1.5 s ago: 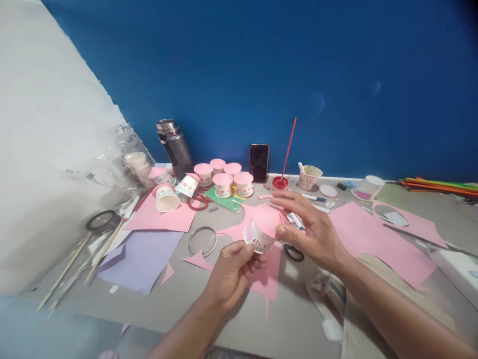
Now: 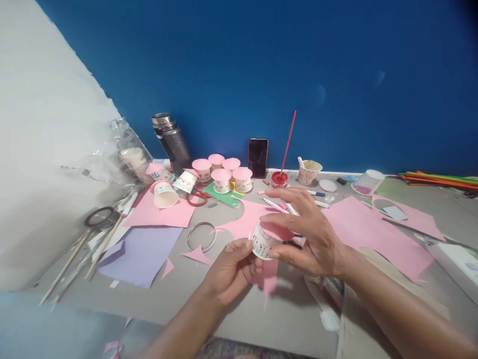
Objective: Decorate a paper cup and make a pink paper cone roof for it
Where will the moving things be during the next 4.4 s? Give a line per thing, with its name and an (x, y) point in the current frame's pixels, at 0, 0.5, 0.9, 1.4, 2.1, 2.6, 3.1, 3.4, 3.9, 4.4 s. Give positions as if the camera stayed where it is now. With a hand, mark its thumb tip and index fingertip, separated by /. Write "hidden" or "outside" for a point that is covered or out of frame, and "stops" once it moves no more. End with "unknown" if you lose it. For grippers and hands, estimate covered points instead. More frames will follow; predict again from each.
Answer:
decorated paper cup with pink roof: (267, 238) (265, 241) (261, 237) (258, 235) (244, 225) (248, 221) (244, 224) (191, 197) (106, 170) (136, 202)
left hand: (256, 242)/(257, 253) (253, 241)/(254, 241) (247, 241)/(253, 237) (244, 241)/(249, 239) (241, 236)/(241, 237) (233, 243)/(241, 214) (235, 229)/(232, 203) (194, 199)/(184, 188) (101, 168)/(84, 166) (138, 200)/(125, 197)
right hand: (267, 250)/(262, 225) (276, 260)/(262, 229) (283, 256)/(265, 229) (289, 244)/(273, 219) (267, 223)/(272, 243) (268, 223)/(275, 236) (264, 223)/(265, 234) (256, 230)/(260, 239) (252, 234)/(258, 248) (252, 237)/(258, 253)

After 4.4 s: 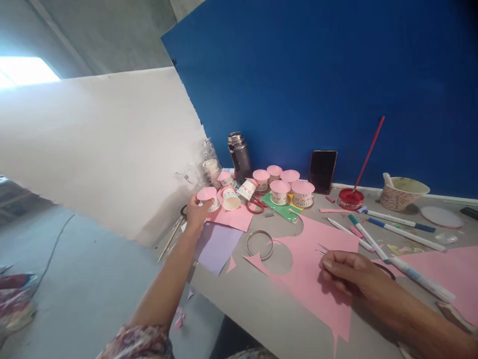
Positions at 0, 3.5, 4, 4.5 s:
plain white paper cup: hidden (206, 164) (205, 164) (182, 157)
left hand: (213, 199)/(205, 195) (199, 165)/(206, 159) (197, 163)/(197, 165) (187, 161)/(184, 162)

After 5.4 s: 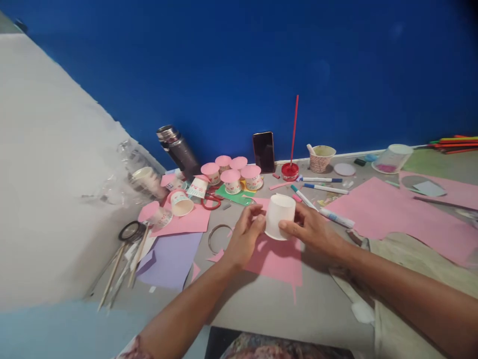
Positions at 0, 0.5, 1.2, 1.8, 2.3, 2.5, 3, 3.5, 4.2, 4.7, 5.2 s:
plain white paper cup: (280, 216) (253, 213) (258, 209) (256, 210) (258, 211) (258, 208) (256, 208) (256, 210) (259, 212) (265, 215) (266, 218)
white marker with pink end: (290, 202) (290, 202) (290, 202) (290, 202) (290, 202) (290, 200) (300, 196) (309, 186) (323, 180) (305, 191) (299, 217)
white and blue glue tube: (338, 218) (338, 218) (333, 216) (332, 202) (353, 203) stops
left hand: (266, 215)/(270, 211) (259, 213)/(262, 207) (252, 202)/(267, 198) (249, 200)/(262, 197) (251, 201)/(265, 200) (251, 200)/(265, 200) (249, 200)/(264, 198) (249, 200)/(264, 199) (251, 202)/(269, 202) (257, 206)/(274, 206) (258, 205)/(273, 208)
right hand: (275, 221)/(275, 216) (304, 187)/(310, 202) (328, 214)/(337, 215) (332, 197)/(337, 204) (301, 205)/(302, 205) (301, 204)/(303, 205) (307, 195)/(303, 194) (328, 175)/(325, 177) (328, 168)/(328, 170) (311, 177)/(304, 189) (294, 216)/(292, 216)

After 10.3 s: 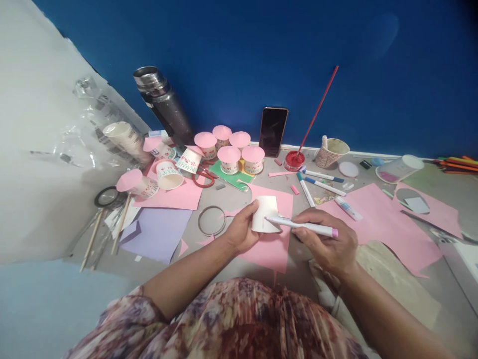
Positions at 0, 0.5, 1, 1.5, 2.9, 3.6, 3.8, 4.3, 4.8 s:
white marker with pink end: (302, 225) (300, 225) (300, 227) (302, 227) (308, 229) (309, 232) (309, 230) (314, 233) (315, 234)
right hand: (296, 225)/(294, 223) (295, 224)/(291, 223) (294, 227)/(291, 225) (295, 226)/(292, 225) (300, 227)/(297, 226) (302, 228)/(297, 228) (302, 227)/(296, 228) (305, 229)/(300, 229) (306, 229)/(300, 230)

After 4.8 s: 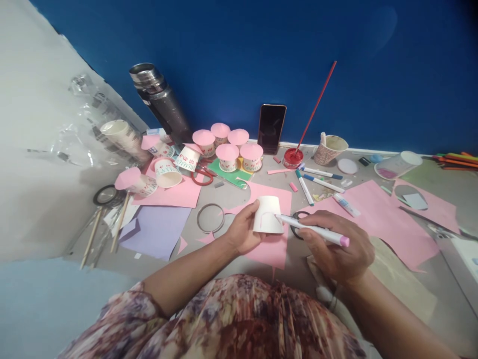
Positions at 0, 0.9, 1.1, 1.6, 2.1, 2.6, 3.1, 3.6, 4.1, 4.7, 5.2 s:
white marker with pink end: (312, 229) (316, 233) (314, 231) (312, 240) (311, 242) (304, 239) (301, 242) (305, 234) (303, 235) (310, 233) (309, 233)
right hand: (303, 225)/(297, 226) (307, 228)/(302, 230) (305, 225)/(302, 229) (304, 235)/(301, 238) (302, 237)/(300, 242) (298, 239)/(293, 238) (292, 242)/(289, 244) (297, 231)/(292, 232) (298, 232)/(291, 232) (303, 226)/(297, 230) (303, 227)/(298, 230)

